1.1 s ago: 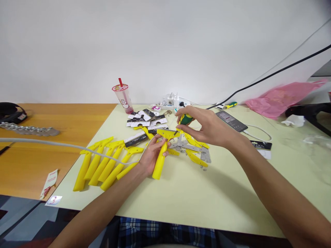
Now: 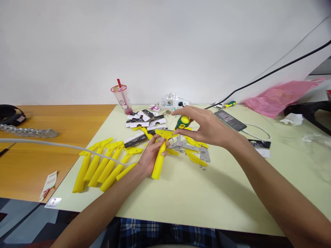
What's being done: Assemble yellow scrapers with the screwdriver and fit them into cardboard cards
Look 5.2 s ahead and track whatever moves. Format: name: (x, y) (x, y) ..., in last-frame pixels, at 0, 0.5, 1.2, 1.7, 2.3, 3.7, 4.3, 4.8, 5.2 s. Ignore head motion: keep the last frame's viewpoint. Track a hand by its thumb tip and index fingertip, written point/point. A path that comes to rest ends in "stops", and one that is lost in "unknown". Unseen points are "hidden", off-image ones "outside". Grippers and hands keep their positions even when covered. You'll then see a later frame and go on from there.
green and yellow screwdriver: (183, 123) (187, 125) (190, 127) (191, 124) (153, 108) (220, 127) (209, 130) (209, 132) (210, 133)
yellow scraper with blade: (160, 156) (160, 156) (160, 155) (159, 151) (149, 154) (158, 150) (248, 107) (186, 95) (180, 107)
black and white cardboard card: hidden hidden hidden hidden (146, 114) (208, 114) (206, 119) (200, 120) (202, 121)
left hand: (165, 139)/(160, 136) (166, 139)/(160, 136) (166, 139)/(160, 136) (162, 135)/(156, 134) (150, 139)/(151, 132) (162, 138)/(154, 132) (255, 122)/(272, 83) (191, 75)/(195, 81) (195, 93)/(193, 95)
right hand: (176, 132)/(169, 116) (175, 133)/(185, 125) (174, 136)/(195, 126) (172, 131)/(192, 122) (147, 113)/(156, 113) (221, 130)/(212, 121) (211, 132)/(203, 124) stops

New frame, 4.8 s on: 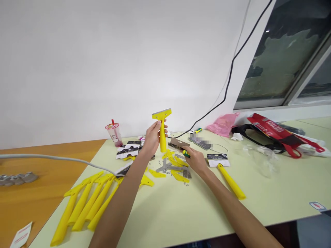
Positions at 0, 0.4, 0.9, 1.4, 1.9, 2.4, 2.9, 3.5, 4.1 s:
green and yellow screwdriver: (186, 154) (187, 154) (185, 155) (182, 158) (176, 166) (184, 162) (182, 160) (188, 156) (184, 167)
yellow scraper with blade: (162, 130) (160, 137) (161, 132) (154, 129) (156, 133) (160, 137) (160, 137) (154, 135) (155, 138)
black and white cardboard card: (178, 145) (179, 145) (178, 145) (169, 151) (170, 153) (170, 154) (173, 160) (178, 151) (173, 159)
left hand: (163, 119)/(166, 121) (167, 128)/(167, 129) (161, 123)/(166, 123) (152, 119)/(156, 120) (151, 122)/(155, 120) (163, 125)/(162, 123) (160, 125)/(159, 122) (153, 121)/(152, 120) (155, 126)/(153, 128)
right hand: (187, 154)/(181, 148) (188, 155)/(181, 148) (187, 156)/(179, 149) (185, 158)/(176, 153) (179, 159)/(171, 158) (172, 158)/(173, 152) (172, 153)/(173, 148) (176, 151)/(179, 150) (179, 160)/(173, 155)

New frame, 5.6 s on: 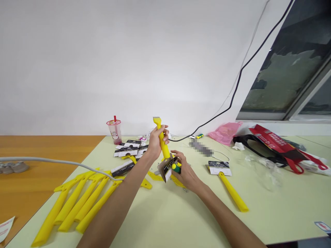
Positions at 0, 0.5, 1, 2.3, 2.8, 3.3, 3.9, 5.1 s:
green and yellow screwdriver: (176, 168) (180, 166) (182, 164) (180, 161) (180, 171) (174, 168) (175, 165) (186, 179)
yellow scraper with blade: (162, 139) (165, 142) (170, 143) (153, 153) (159, 162) (156, 161) (157, 163) (166, 153)
left hand: (168, 125)/(167, 127) (173, 127)/(173, 133) (177, 136)/(175, 138) (153, 147)/(145, 140) (158, 159)/(147, 149) (163, 162)/(158, 156) (163, 166)/(158, 158) (169, 148)/(161, 138)
right hand: (172, 169)/(173, 157) (174, 168)/(179, 158) (174, 165)/(181, 156) (175, 164)/(176, 151) (183, 174)/(174, 160) (176, 170)/(170, 159) (170, 166)/(172, 159) (170, 176)/(171, 184)

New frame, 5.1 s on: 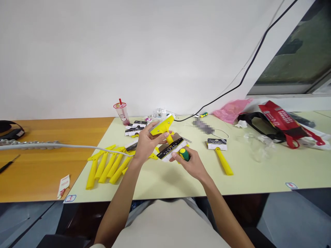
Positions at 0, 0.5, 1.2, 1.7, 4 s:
green and yellow screwdriver: (184, 154) (185, 164) (178, 157) (186, 147) (218, 142)
yellow scraper with blade: (169, 136) (177, 187) (170, 171) (169, 154) (209, 154)
black and white cardboard card: (172, 148) (171, 169) (164, 148) (167, 133) (205, 140)
left hand: (171, 133)/(164, 123) (165, 141)/(166, 135) (159, 144)/(152, 134) (160, 137)/(153, 131) (145, 163)/(147, 162)
right hand: (171, 153)/(173, 157) (167, 162)/(170, 162) (165, 154)/(166, 148) (173, 142)/(173, 141) (210, 141)/(217, 144)

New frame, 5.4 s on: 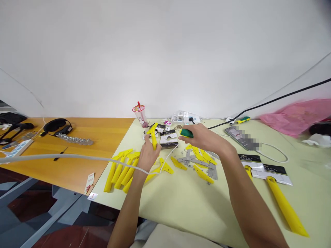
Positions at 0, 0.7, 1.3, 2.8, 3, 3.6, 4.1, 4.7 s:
green and yellow screwdriver: (186, 133) (205, 121) (216, 117) (196, 140) (195, 142) (214, 120) (239, 105) (230, 110)
yellow scraper handle: hidden (170, 133) (184, 128) (173, 127) (174, 128) (173, 130) stops
yellow plastic clamp plate: hidden hidden hidden (192, 145) (191, 146) (202, 124) (219, 98) (211, 103)
right hand: (179, 137)/(188, 139) (183, 120)/(187, 122) (194, 117)/(201, 122) (194, 147)/(196, 144) (193, 147)/(196, 145) (200, 125)/(212, 127) (216, 103)/(223, 107) (208, 107)/(215, 103)

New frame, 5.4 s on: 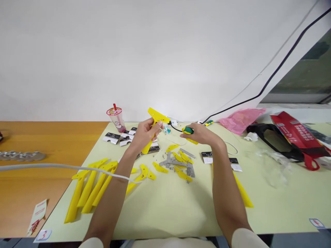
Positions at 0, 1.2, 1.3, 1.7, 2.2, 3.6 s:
green and yellow screwdriver: (188, 130) (183, 144) (183, 143) (192, 131) (229, 113) (216, 117)
yellow scraper handle: (152, 132) (148, 130) (148, 129) (149, 130) (154, 136) (153, 141)
yellow plastic clamp plate: (191, 140) (190, 151) (189, 151) (192, 137) (218, 112) (205, 116)
metal scraper blade: hidden hidden (188, 154) (187, 142) (205, 113) (194, 120)
left hand: (166, 122)/(163, 127) (161, 119)/(159, 125) (161, 119)/(159, 124) (161, 119)/(160, 125) (171, 126)/(167, 130) (171, 136)/(169, 137)
right hand: (181, 136)/(191, 137) (187, 155)/(185, 148) (186, 154)/(185, 148) (186, 141)/(192, 138) (205, 110)/(217, 119) (194, 117)/(209, 123)

